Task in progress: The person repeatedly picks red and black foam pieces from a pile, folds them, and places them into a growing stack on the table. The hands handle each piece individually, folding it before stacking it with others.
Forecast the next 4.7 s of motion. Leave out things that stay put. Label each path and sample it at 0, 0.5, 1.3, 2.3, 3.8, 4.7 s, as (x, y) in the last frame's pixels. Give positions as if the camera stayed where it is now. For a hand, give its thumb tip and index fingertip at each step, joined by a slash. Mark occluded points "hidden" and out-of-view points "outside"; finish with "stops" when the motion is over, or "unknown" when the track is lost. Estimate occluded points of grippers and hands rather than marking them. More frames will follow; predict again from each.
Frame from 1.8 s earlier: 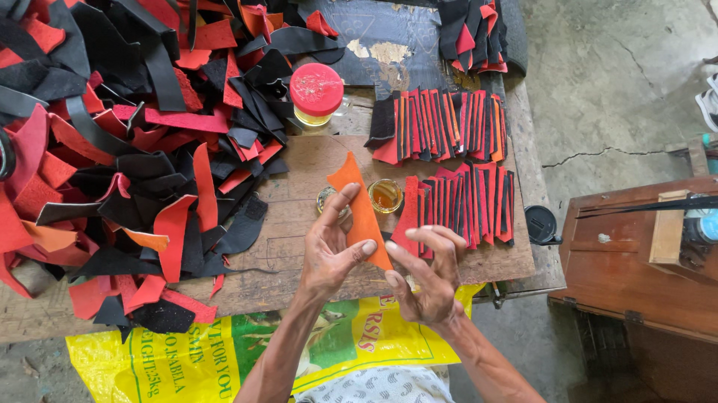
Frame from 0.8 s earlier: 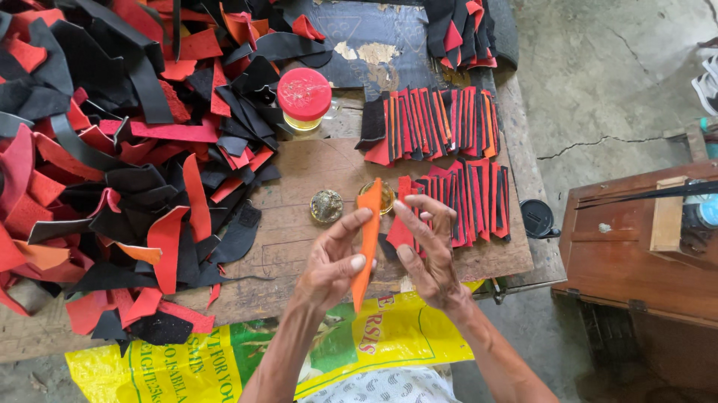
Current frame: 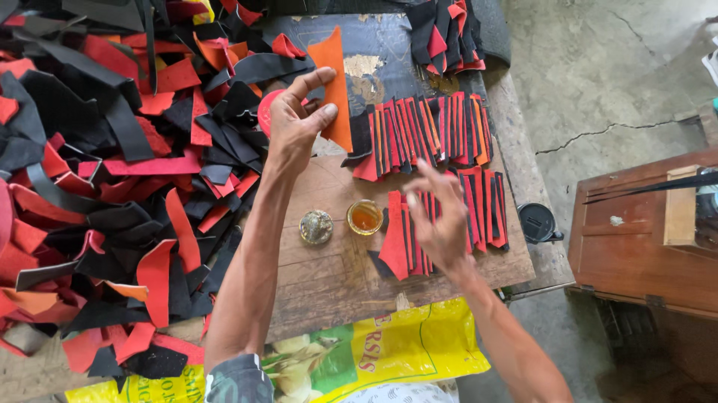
orange foam piece: (333, 87) (345, 117) (359, 139) stops
short black foam piece: (422, 30) (422, 30) (422, 30) (432, 14) (368, 228) (316, 243)
left hand: (338, 109)/(332, 71) (345, 140)/(341, 109) (359, 152)/(361, 128) (420, 52)/(436, 37) (377, 259)/(372, 231) (330, 266)/(315, 221)
right hand: (412, 195)/(422, 162) (363, 166)/(373, 100) (371, 173)/(385, 107) (438, 184)/(450, 152) (380, 249)/(419, 189) (397, 220)/(376, 217)

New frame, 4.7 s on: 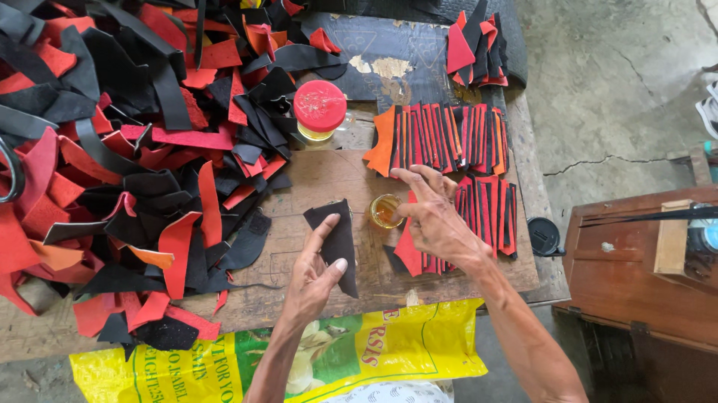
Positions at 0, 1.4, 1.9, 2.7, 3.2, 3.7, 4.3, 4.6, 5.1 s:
short black foam piece: (337, 241) (376, 246) (378, 243) (379, 241) (374, 228) (370, 221) (369, 218) (364, 218) (364, 203)
left hand: (349, 265)/(336, 219) (384, 273)/(377, 211) (386, 271)/(377, 210) (385, 269)/(376, 208) (384, 258)/(367, 196) (383, 253)/(364, 191) (381, 247)/(357, 188) (377, 237)/(366, 200) (381, 238)/(360, 186)
right hand: (417, 226)/(397, 221) (402, 238)/(398, 211) (403, 235)/(396, 203) (402, 239)/(395, 207) (405, 253)/(402, 224) (400, 261)/(393, 234) (400, 267)/(395, 243) (416, 261)/(411, 242) (397, 266)/(389, 238)

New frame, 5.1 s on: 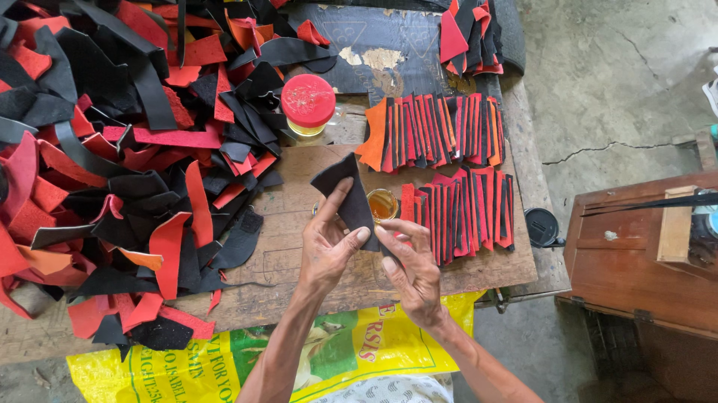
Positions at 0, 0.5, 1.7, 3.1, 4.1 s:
short black foam piece: (349, 197) (347, 194) (367, 215) (378, 130) (372, 131)
left hand: (370, 233)/(349, 181) (369, 233)/(345, 179) (372, 244)/(373, 201) (381, 151)/(391, 107) (374, 156)/(379, 118)
right hand: (386, 261)/(378, 232) (383, 260)/(381, 233) (423, 235)/(405, 210) (448, 209)/(451, 174) (459, 195)/(470, 157)

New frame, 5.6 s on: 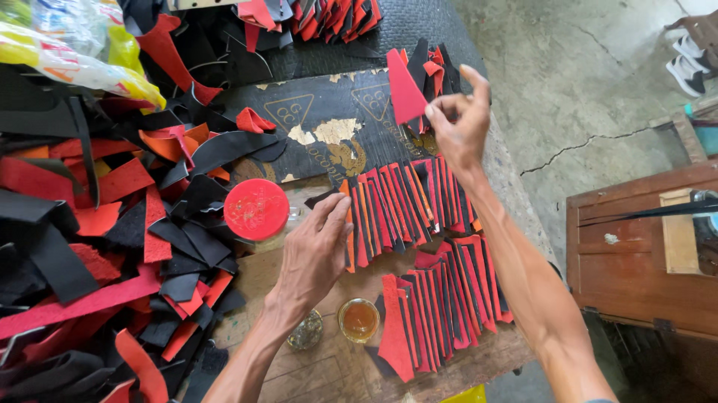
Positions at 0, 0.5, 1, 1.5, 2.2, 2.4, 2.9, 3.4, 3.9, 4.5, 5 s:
short black foam piece: (323, 201) (318, 261) stops
red foam piece: (405, 92) (334, 271) (289, 343) (329, 371) (340, 373) (336, 370) (331, 357) (314, 345) (313, 339) (350, 367) (350, 364)
left hand: (349, 229)/(346, 197) (337, 280)/(303, 242) (295, 364)/(281, 332) outside/(321, 338) outside/(334, 336) outside/(328, 333) (340, 395)/(321, 322) (333, 390)/(296, 310) (332, 381)/(297, 306) outside/(344, 327) outside/(344, 328)
right hand: (430, 107)/(464, 68) (403, 317)/(398, 295) (387, 341)/(367, 340) (361, 365)/(353, 347) (368, 364)/(355, 335) (370, 368)/(353, 350) (372, 382)/(350, 376) (379, 391)/(353, 394) (383, 399)/outside (375, 368)/(366, 328) (375, 360)/(364, 325)

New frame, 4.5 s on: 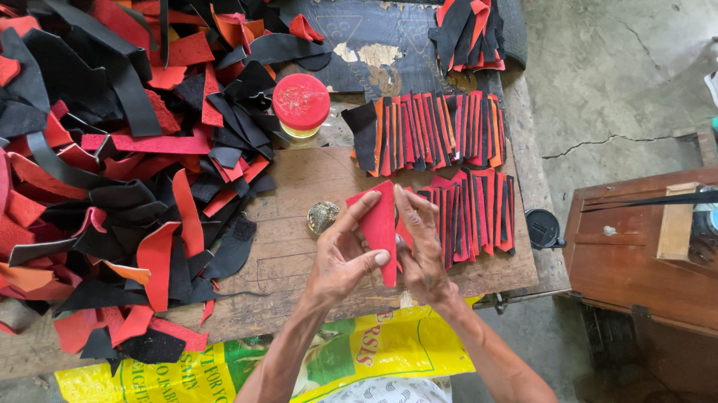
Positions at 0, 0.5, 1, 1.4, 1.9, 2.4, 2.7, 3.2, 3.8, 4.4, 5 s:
red foam piece: (378, 224) (378, 222) (350, 197) (320, 157) (360, 129) (365, 128) (356, 131) stops
jar with red lid: (301, 104) (301, 104) (301, 104) (301, 104) (301, 104) (301, 104) (301, 104) (305, 113) (272, 199) (263, 196) (263, 196)
left hand: (389, 258)/(376, 195) (391, 257)/(377, 194) (366, 224)/(342, 167) (327, 178)/(317, 135) (359, 142)/(355, 121) (368, 144)/(367, 135) (340, 120)/(327, 81) (303, 142)/(324, 87) (272, 226)/(298, 172) (312, 190)/(319, 100) (458, 56)/(445, 20)
right hand: (396, 237)/(399, 192) (398, 228)/(398, 186) (392, 271)/(378, 238) (418, 231)/(404, 205) (410, 185)/(421, 141) (410, 209)/(415, 166) (412, 214)/(421, 168) (375, 238)/(398, 173) (373, 236)/(395, 173) (424, 199)/(448, 156) (502, 96)/(541, 56)

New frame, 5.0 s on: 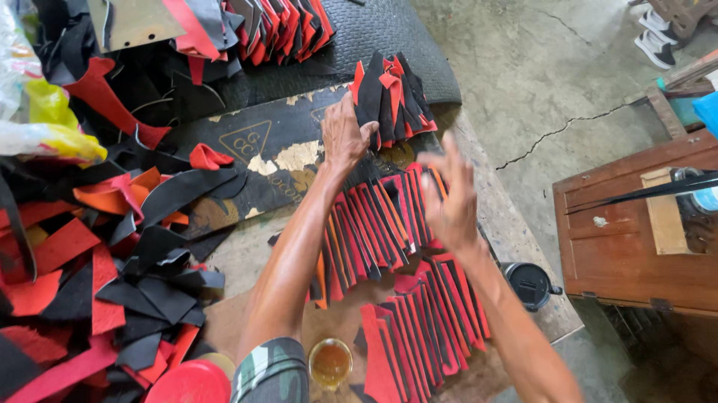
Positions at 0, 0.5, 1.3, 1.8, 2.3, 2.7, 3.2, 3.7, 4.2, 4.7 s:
long black foam piece: (369, 95) (369, 95) (367, 111) (364, 111) (296, 85) (231, 182) (245, 394) (289, 400) outside outside
left hand: (376, 126)/(350, 95) (388, 130)/(375, 97) (379, 137)/(360, 122) (361, 125)/(357, 109) (294, 106)/(291, 79) (212, 221)/(176, 170) outside outside/(269, 394) outside/(310, 400) outside
right hand: (427, 181)/(451, 137) (404, 118)/(447, 89) (398, 141)/(395, 104) (393, 147)/(388, 108) (414, 176)/(409, 142) (364, 358)/(328, 361) (354, 379)/(331, 385) (355, 377)/(326, 379) outside/(326, 399) outside/(339, 390)

